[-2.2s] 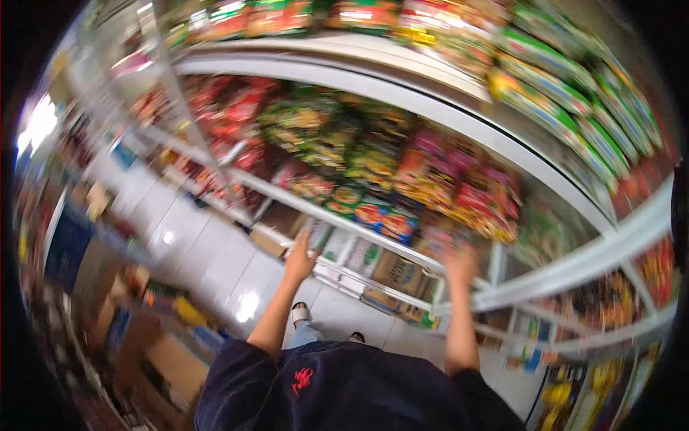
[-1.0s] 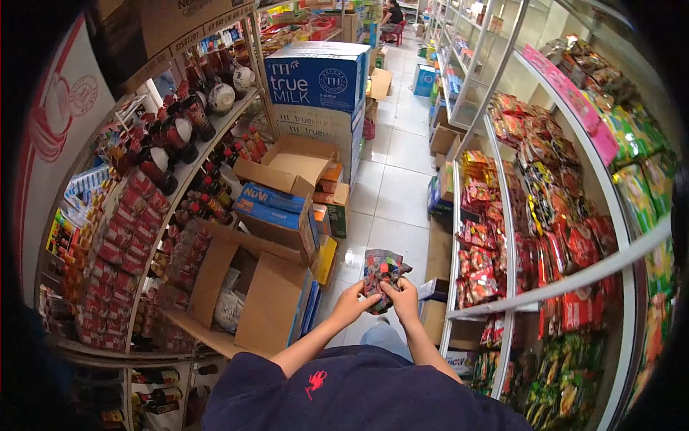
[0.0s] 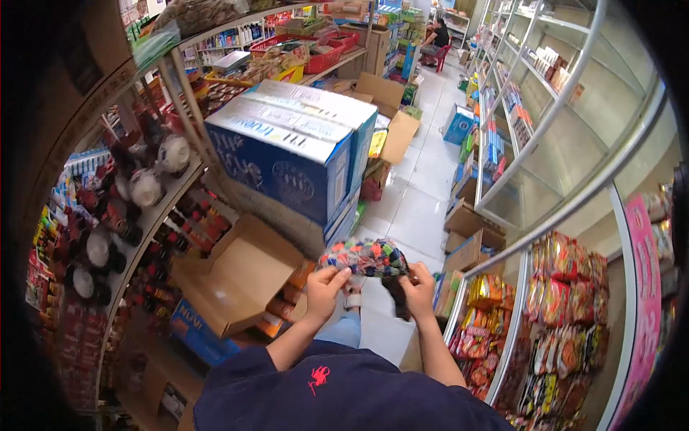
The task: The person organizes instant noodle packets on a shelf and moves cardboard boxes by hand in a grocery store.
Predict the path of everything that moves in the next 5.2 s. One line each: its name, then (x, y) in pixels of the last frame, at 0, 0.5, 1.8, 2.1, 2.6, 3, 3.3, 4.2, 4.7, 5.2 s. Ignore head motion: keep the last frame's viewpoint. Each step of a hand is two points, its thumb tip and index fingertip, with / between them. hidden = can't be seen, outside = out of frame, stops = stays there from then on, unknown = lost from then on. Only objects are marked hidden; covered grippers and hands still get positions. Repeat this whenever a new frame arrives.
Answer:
multicolored checkered cloth: (368, 260) (418, 122) (350, 134) (329, 87) (329, 99) (325, 138) (332, 96) (301, 122) (285, 108) (357, 84)
TH true Milk Pure carton with torn flap: (321, 106) (321, 106) (321, 106) (321, 106) (321, 106) (321, 106) (321, 106) (310, 95) (311, 90) (326, 80)
left hand: (345, 270)/(352, 271) (366, 126)/(374, 131) (362, 105)/(353, 103) (404, 54)/(402, 48) (424, 34)/(417, 34) (424, 39)/(421, 36) (381, 80)/(375, 76) (361, 106)/(340, 101) (361, 104)/(344, 98) (357, 88)/(339, 90)
right hand: (401, 276)/(402, 265) (437, 113)/(432, 106) (345, 131)/(332, 128) (337, 92)/(321, 86) (327, 97)/(314, 93) (322, 131)/(310, 139) (331, 91)/(316, 89) (287, 107)/(278, 112) (282, 104)/(274, 106) (363, 88)/(353, 86)

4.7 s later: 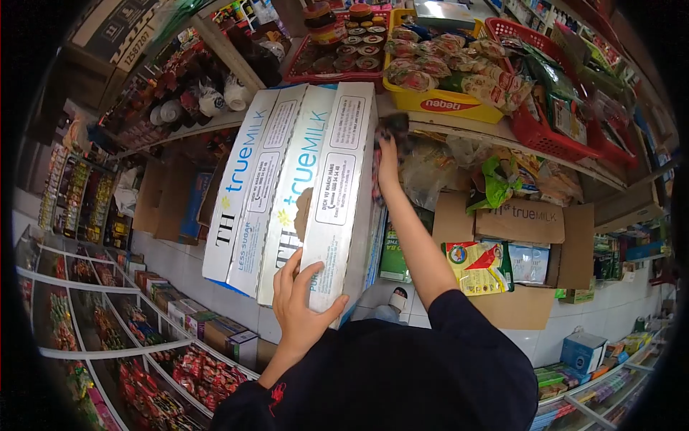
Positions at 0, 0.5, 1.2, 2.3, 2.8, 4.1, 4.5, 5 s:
multicolored checkered cloth: (388, 145) (342, 287) (339, 89) (232, 287) (209, 270) (288, 135) (256, 233) (231, 317)
TH true Milk Pure carton with torn flap: (321, 194) (307, 213) (300, 218) (232, 226) (232, 226) (284, 215) (288, 217) (291, 216)
left hand: (343, 297)/(320, 267) (293, 297)/(288, 261) (282, 289)/(290, 267) (236, 299)/(209, 257) (212, 282)/(205, 282) (294, 115)/(297, 98) (261, 239)/(271, 219) (235, 323)/(222, 300)
right hand: (381, 138)/(384, 128) (332, 305)/(327, 281) (330, 94)/(343, 74) (228, 276)/(254, 231) (249, 305)/(291, 232) (260, 315)/(272, 244) (260, 315)/(269, 251) (233, 337)/(234, 293)

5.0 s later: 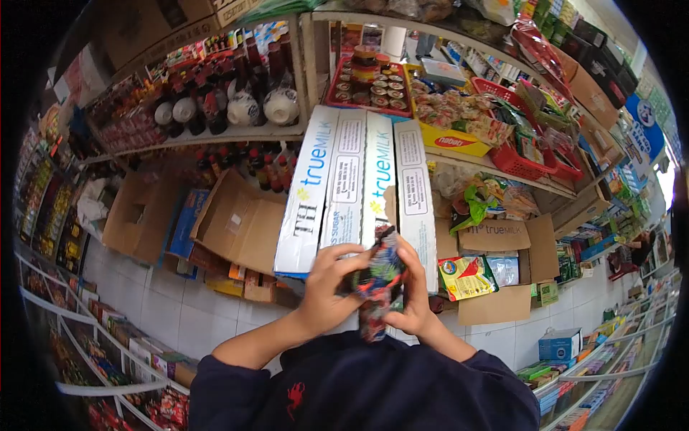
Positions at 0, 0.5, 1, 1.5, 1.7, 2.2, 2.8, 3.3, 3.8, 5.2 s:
multicolored checkered cloth: (379, 280) (420, 214) (342, 226) (343, 138) (349, 113) (356, 131) (336, 270) (256, 261) (209, 236) (327, 100)
TH true Milk Less Sugar carton: (326, 189) (326, 189) (326, 189) (326, 189) (326, 189) (326, 189) (324, 191) (311, 195) (311, 195) (312, 189)
left hand: (371, 293)/(371, 262) (338, 259)/(326, 229) (295, 220)/(323, 210) (291, 219)/(321, 210) (290, 218)/(321, 210) (291, 218)/(317, 210) (293, 221)/(317, 209) (264, 274)/(234, 222) (210, 243)/(195, 208) (325, 101)/(324, 86)
right hand: (373, 308)/(397, 245) (415, 230)/(425, 188) (353, 236)/(332, 207) (344, 140)/(340, 126) (344, 115)/(346, 102) (351, 132)/(352, 118) (351, 280)/(333, 258) (287, 252)/(300, 229) (293, 260)/(311, 229) (299, 277)/(295, 237)

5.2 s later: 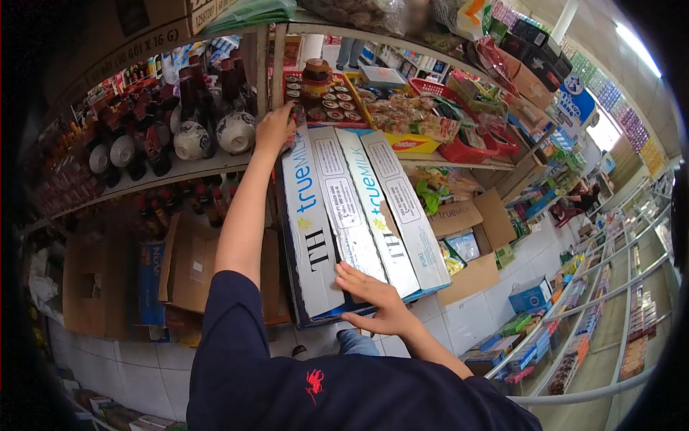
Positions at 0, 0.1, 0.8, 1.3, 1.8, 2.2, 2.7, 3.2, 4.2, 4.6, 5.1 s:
multicolored checkered cloth: (295, 121) (293, 128) (302, 286) (299, 240) (280, 136) (283, 169) (317, 258) (301, 152) (292, 236) (288, 236) (291, 283)
left hand: (293, 122)/(290, 105) (292, 125)/(291, 109) (299, 284)/(302, 264) (300, 232)/(302, 212) (277, 133)/(278, 119) (278, 166)/(283, 151) (310, 288)/(318, 257) (292, 162)/(297, 144) (296, 250)/(290, 229) (295, 252)/(283, 232) (294, 284)/(288, 272)
right hand: (346, 314)/(336, 277) (346, 314)/(336, 277) (341, 326)/(328, 277) (344, 324)/(334, 266) (349, 319)/(334, 268) (349, 320)/(334, 268) (353, 317)/(346, 261) (354, 312)/(347, 257) unknown

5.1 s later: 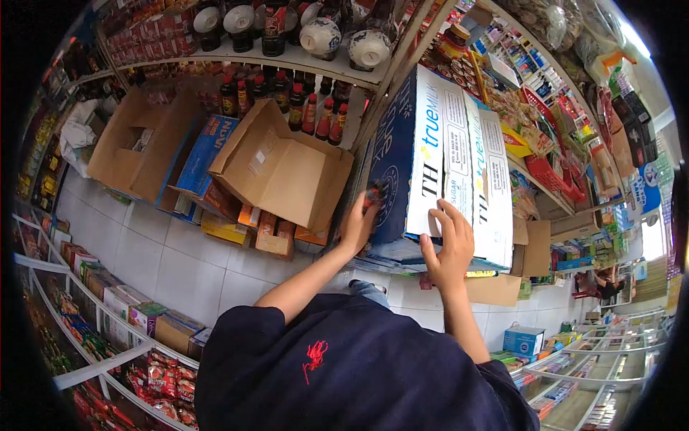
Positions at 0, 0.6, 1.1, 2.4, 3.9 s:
multicolored checkered cloth: (372, 200) (378, 167) (375, 144) (359, 249) (411, 273)
left hand: (377, 203)/(373, 190) (383, 169)/(376, 158) (383, 134)/(379, 133) (365, 241)/(359, 227) (424, 225)/(428, 228)
right hand: (424, 236)/(435, 215) (432, 232)/(433, 222) (431, 231)/(433, 224) (433, 256)/(437, 248) (409, 274)/(417, 260)

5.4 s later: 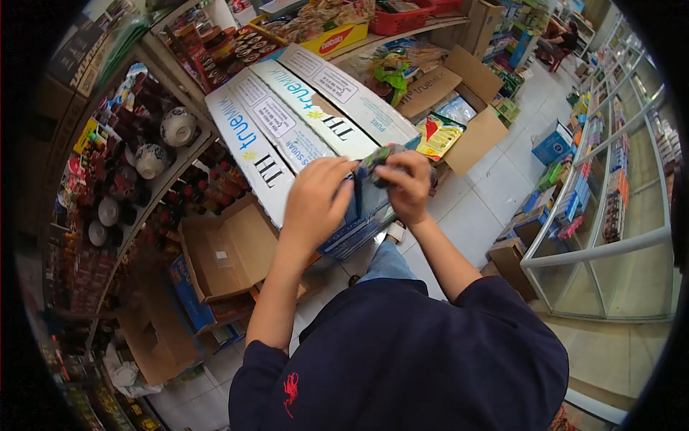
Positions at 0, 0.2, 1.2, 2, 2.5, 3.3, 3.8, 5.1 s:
multicolored checkered cloth: (385, 166) (399, 195) (422, 150) (391, 151) (365, 126) (338, 74) (324, 81) (359, 75)
TH true Milk Pure carton with torn flap: (334, 108) (334, 108) (334, 108) (334, 108) (334, 108) (330, 94) (327, 89) (329, 100)
left hand: (345, 182)/(347, 166) (373, 179)/(380, 152) (382, 162)/(374, 145) (393, 124)/(363, 112) (399, 122)/(362, 102) (397, 110)/(366, 102) (402, 121)/(380, 103) (407, 127)/(365, 101)
right hand: (390, 182)/(382, 173) (391, 202)/(386, 196) (419, 150)/(419, 136) (393, 153)/(391, 151) (366, 126)/(361, 123) (335, 73)/(331, 65) (317, 65)/(310, 66) (355, 84)/(349, 72)

